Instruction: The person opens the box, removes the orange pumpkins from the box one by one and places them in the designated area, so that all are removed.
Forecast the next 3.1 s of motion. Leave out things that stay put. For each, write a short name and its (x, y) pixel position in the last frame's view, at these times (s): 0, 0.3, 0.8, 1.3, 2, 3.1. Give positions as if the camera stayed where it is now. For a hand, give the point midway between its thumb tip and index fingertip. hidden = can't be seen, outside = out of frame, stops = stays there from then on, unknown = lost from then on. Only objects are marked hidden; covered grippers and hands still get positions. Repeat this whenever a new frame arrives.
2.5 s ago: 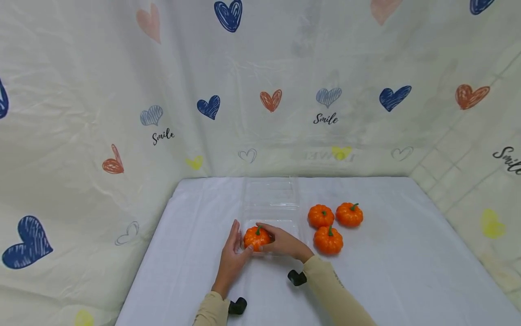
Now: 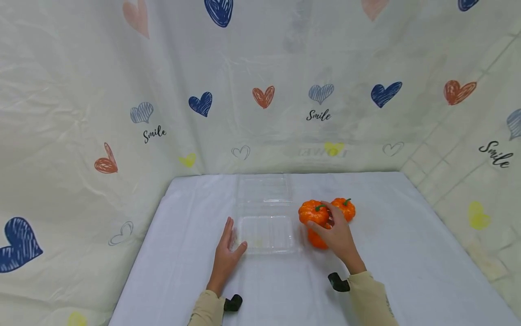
small orange pumpkin: (313, 214) (327, 217) (344, 223) (353, 232) (350, 235) (349, 234)
right hand: (322, 212) (336, 214) (354, 221) (363, 231) stops

